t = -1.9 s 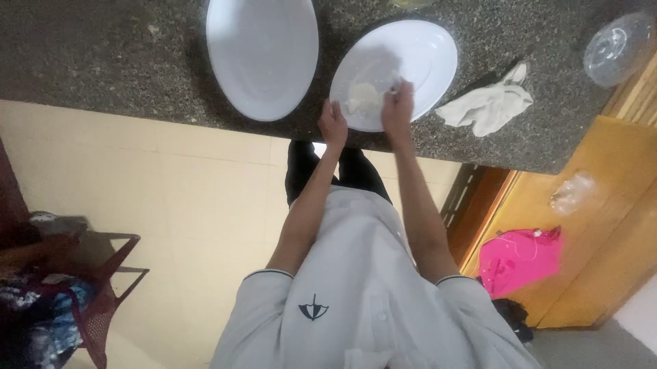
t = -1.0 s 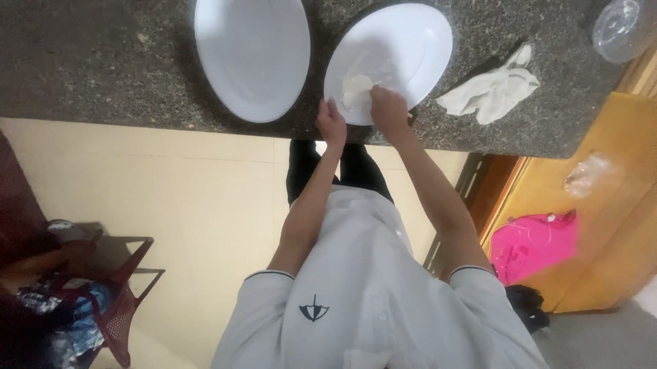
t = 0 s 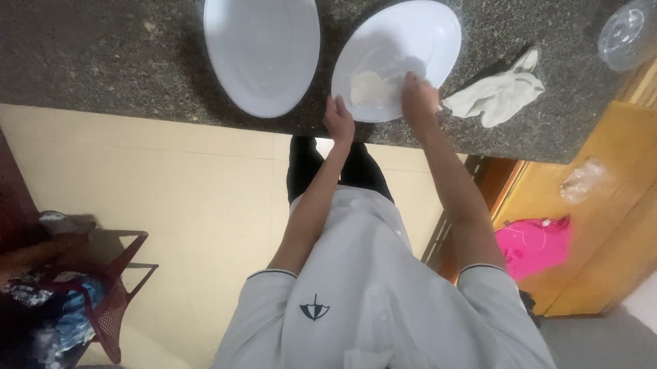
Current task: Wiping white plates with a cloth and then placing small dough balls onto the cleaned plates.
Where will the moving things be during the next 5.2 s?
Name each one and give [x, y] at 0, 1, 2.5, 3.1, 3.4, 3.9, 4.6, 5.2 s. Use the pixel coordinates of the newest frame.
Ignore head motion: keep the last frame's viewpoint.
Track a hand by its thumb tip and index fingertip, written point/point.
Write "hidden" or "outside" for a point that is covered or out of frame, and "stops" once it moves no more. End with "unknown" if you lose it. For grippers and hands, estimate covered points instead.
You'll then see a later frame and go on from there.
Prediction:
small clear plastic sheet: [397, 84] [380, 92] [387, 88] [399, 88] [381, 93] [379, 93] [374, 94] [380, 90]
right hand: [411, 93]/[412, 84] [373, 92]/[387, 88] [400, 85]/[396, 71] [411, 90]/[409, 75] [390, 101]/[387, 90] [386, 100]/[387, 85] [373, 93]/[386, 97] [379, 90]/[393, 98]

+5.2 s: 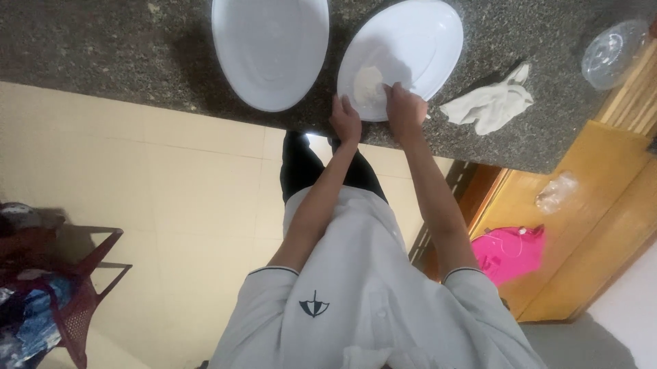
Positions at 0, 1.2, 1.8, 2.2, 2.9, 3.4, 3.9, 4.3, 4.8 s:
small clear plastic sheet: [383, 91] [375, 99] [384, 86] [383, 69] [384, 59] [397, 49] [390, 48] [373, 64] [363, 82]
right hand: [382, 92]/[395, 100] [380, 109]/[381, 110] [375, 88]/[396, 88] [386, 69]/[391, 80] [394, 58]/[389, 48] [407, 49]/[406, 40] [403, 42]/[401, 45] [384, 54]/[380, 55] [374, 74]/[374, 78]

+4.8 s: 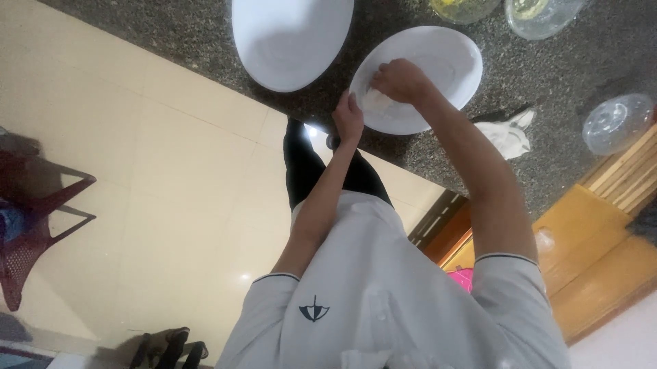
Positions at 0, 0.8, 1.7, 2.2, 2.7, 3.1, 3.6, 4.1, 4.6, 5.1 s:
small clear plastic sheet: [372, 88] [403, 90] [383, 91] [389, 105] [402, 87] [387, 93] [375, 111] [397, 106] [385, 110] [391, 109]
right hand: [383, 82]/[383, 87] [411, 86]/[413, 87] [394, 95]/[389, 87] [392, 119]/[386, 101] [411, 89]/[411, 81] [393, 94]/[396, 97] [373, 128]/[378, 108] [403, 111]/[403, 101] [394, 106]/[397, 113] [394, 111]/[396, 107]

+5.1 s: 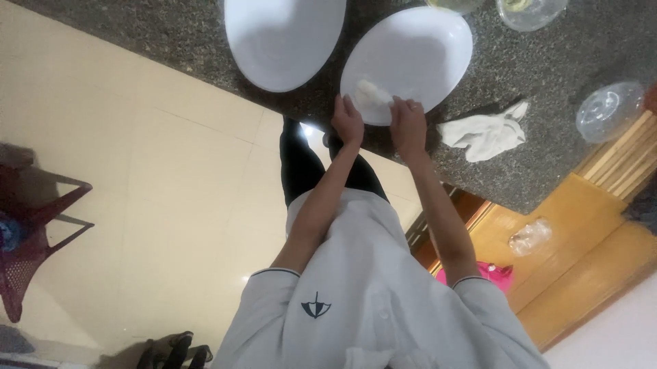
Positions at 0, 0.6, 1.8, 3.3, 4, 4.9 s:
small clear plastic sheet: [389, 103] [370, 106] [373, 104] [398, 85] [379, 71] [400, 81]
right hand: [392, 104]/[394, 100] [369, 122]/[370, 116] [378, 114]/[381, 112] [412, 72]/[406, 89] [392, 70]/[386, 73] [415, 79]/[411, 81]

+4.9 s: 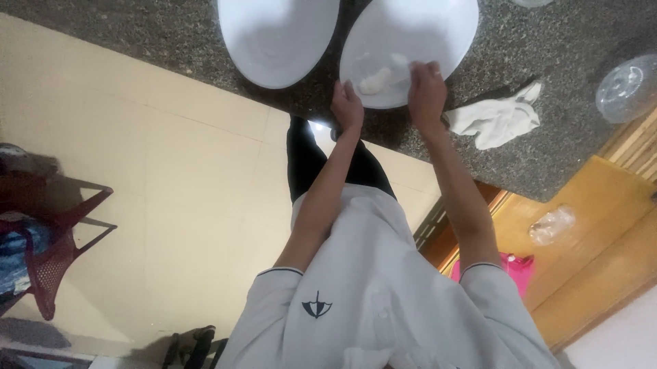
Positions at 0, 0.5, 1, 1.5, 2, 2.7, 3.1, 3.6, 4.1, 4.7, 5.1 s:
small clear plastic sheet: [400, 70] [397, 74] [383, 78] [382, 92] [399, 79] [390, 80] [386, 80] [378, 84] [366, 93] [383, 85] [387, 76]
right hand: [415, 67]/[412, 70] [409, 74]/[410, 74] [390, 82]/[394, 89] [389, 106]/[379, 85] [404, 87]/[407, 85] [405, 86]/[406, 96] [393, 84]/[400, 96] [382, 89]/[386, 88] [362, 107]/[369, 84] [384, 87]/[386, 85] [386, 82]/[389, 92]

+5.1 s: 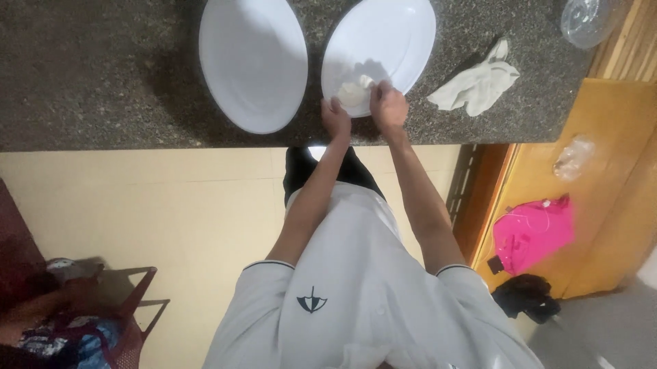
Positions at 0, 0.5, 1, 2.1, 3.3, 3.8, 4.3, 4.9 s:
small clear plastic sheet: [370, 83] [369, 86] [372, 80] [360, 91] [373, 97] [369, 85] [385, 79] [374, 85]
left hand: [333, 99]/[329, 98] [335, 97]/[325, 99] [334, 96]/[325, 97] [336, 102]/[342, 102] [343, 104]/[343, 100] [343, 106]/[346, 104] stops
right hand: [371, 88]/[376, 96] [360, 95]/[380, 91] [376, 91]/[375, 101] [353, 111]/[357, 100] [381, 111]/[378, 110] [368, 92]/[374, 96] [395, 83]/[386, 87] [381, 83]/[387, 94]

